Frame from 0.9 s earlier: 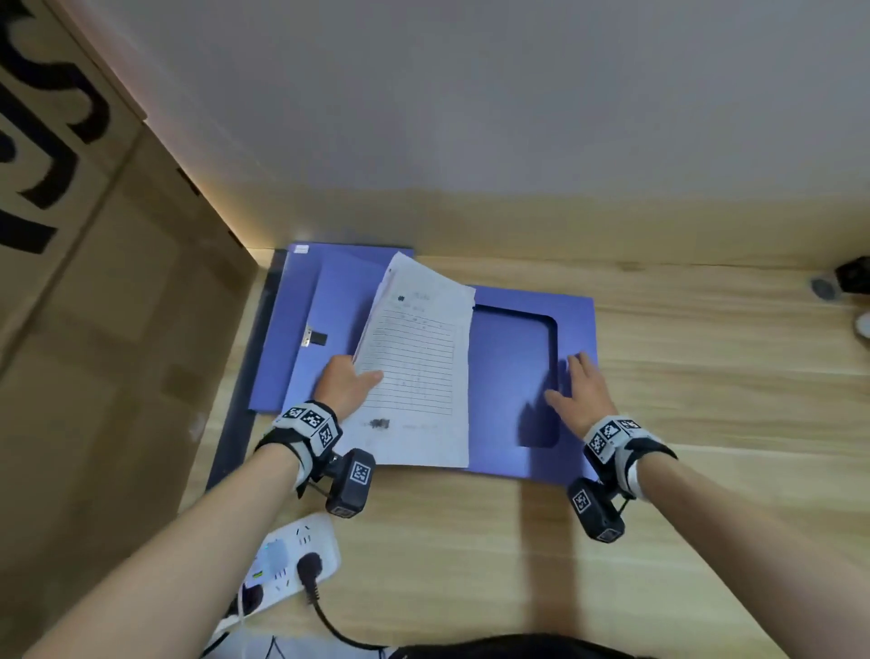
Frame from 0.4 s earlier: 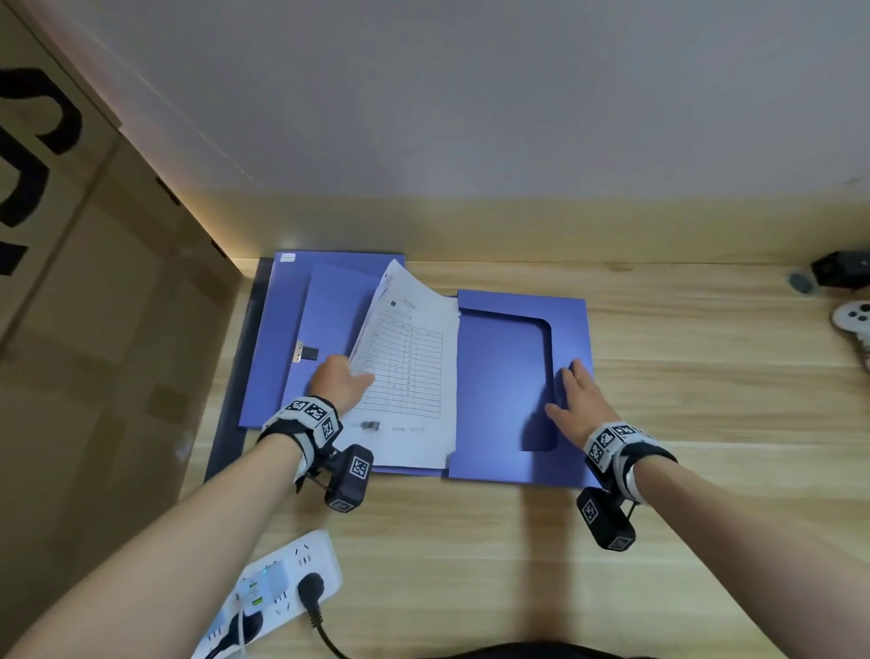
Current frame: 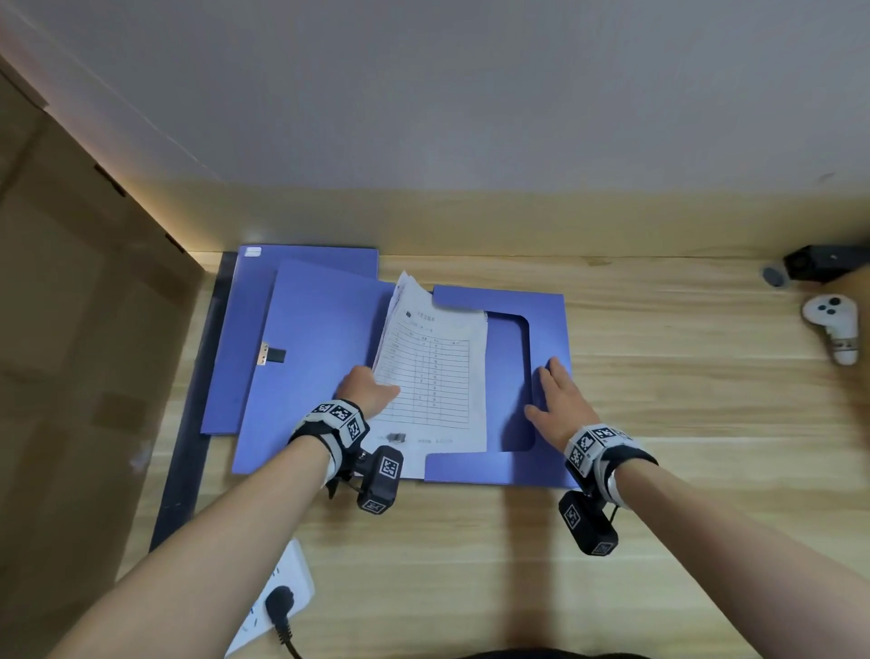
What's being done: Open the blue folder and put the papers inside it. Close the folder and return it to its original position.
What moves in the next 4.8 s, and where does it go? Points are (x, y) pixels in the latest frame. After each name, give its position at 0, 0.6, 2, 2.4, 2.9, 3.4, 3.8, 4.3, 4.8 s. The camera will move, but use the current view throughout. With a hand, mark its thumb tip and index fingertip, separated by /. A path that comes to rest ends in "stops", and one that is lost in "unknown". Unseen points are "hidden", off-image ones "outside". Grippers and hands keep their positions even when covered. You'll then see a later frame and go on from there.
blue box folder: (408, 378) (408, 378) (408, 378) (408, 378) (408, 378) (516, 417) (521, 390) (510, 387) (511, 386)
stack of printed white papers: (430, 380) (471, 377) (490, 376) (488, 382) (488, 382) (488, 382) hidden hidden hidden
left hand: (398, 389)/(381, 391) (427, 383)/(434, 369) (479, 397)/(451, 370) (408, 387)/(376, 347) (294, 416)/(271, 389) (472, 416)/(454, 344) (488, 374)/(470, 346) (460, 407)/(434, 395) (460, 406)/(437, 392)
right hand: (529, 405)/(545, 366) (536, 403)/(545, 365) (547, 409)/(547, 368) (541, 430)/(549, 397) (547, 460)/(551, 444) (561, 445)/(567, 446) (588, 391)/(588, 422) (579, 414)/(605, 441) (566, 386)/(585, 408)

